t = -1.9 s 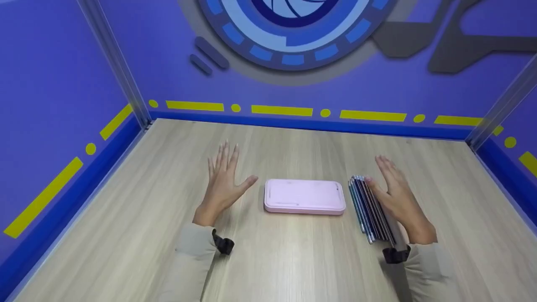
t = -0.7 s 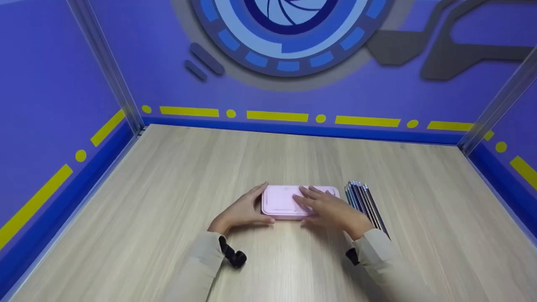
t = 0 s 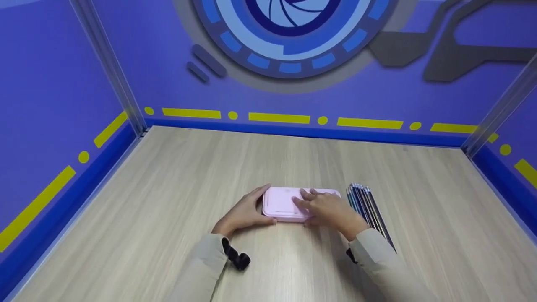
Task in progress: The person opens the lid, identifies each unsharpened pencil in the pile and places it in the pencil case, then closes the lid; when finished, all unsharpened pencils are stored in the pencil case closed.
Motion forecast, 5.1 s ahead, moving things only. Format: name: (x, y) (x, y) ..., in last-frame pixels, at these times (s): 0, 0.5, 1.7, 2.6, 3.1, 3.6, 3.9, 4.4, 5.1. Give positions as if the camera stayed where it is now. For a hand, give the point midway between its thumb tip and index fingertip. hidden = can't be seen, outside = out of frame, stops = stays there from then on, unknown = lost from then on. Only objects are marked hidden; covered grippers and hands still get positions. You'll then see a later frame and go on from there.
pink plastic pencil case: (301, 205) (302, 204) (301, 204) (302, 205) (302, 202) (303, 201) (303, 200) (304, 194) (303, 193)
right hand: (302, 215) (303, 214) (304, 212) (311, 200) (325, 186) (332, 180) (333, 176) (345, 162) (342, 168)

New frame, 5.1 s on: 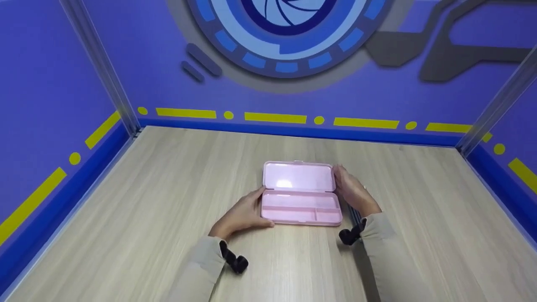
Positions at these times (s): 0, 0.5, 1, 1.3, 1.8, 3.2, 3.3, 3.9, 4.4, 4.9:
dark blue pencil: hidden hidden hidden hidden hidden (378, 217) (378, 217) (377, 216) (374, 206) (360, 194)
right hand: (339, 168) (339, 169) (344, 171) (351, 177) (368, 188) (376, 214) (375, 213) (374, 212) (369, 201) (357, 193)

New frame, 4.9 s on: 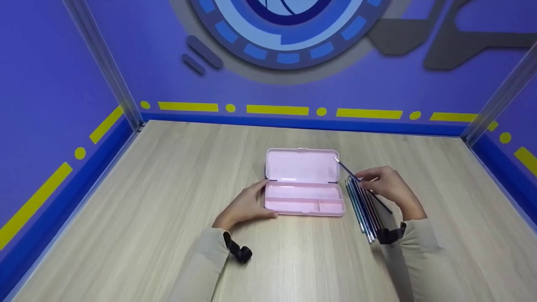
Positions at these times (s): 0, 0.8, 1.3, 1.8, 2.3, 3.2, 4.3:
dark blue pencil: (363, 185) (327, 180) (313, 184) (306, 188) (304, 197) stops
right hand: (360, 183) (325, 182) (310, 185) (305, 192) (305, 194) (345, 189) (376, 201)

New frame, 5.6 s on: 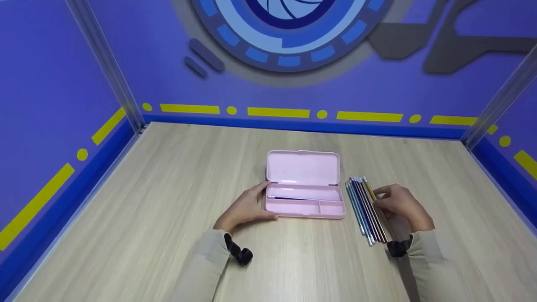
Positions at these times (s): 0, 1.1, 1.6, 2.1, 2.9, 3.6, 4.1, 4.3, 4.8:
yellow pencil: (378, 206) (364, 189) (344, 180) (319, 179) (304, 193) (304, 199) stops
right hand: (375, 202) (362, 186) (340, 179) (314, 180) (299, 195) (302, 196) (329, 188) (340, 187) (361, 193)

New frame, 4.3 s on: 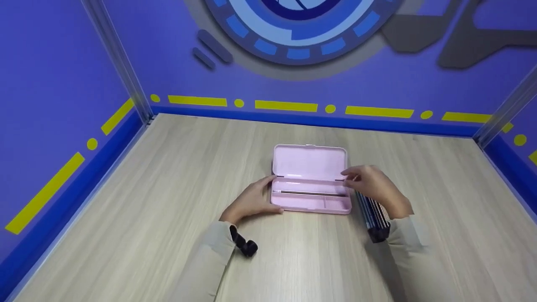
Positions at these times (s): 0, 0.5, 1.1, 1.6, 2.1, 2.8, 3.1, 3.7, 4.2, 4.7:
black pencil: (380, 206) (380, 206) (380, 206) (382, 205) (383, 203) (382, 192) (373, 182) (349, 173) (331, 173) (316, 178)
right hand: (347, 183) (368, 189) (381, 200) (382, 202) (382, 202) (379, 192) (373, 182) (349, 173) (330, 175) (315, 180)

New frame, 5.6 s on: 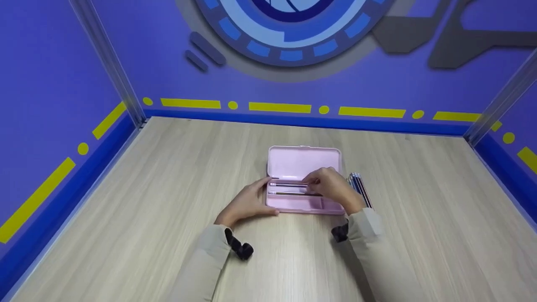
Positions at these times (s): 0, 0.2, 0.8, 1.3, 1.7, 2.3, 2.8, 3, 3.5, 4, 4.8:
red patterned pencil: (372, 206) (372, 206) (372, 206) (372, 206) (372, 206) (373, 205) (374, 202) (374, 201) (373, 195) (365, 184) (340, 178)
right hand: (310, 188) (314, 188) (340, 185) (360, 187) (370, 197) (373, 201) (372, 200) (372, 200) (372, 195) (365, 184) (341, 179)

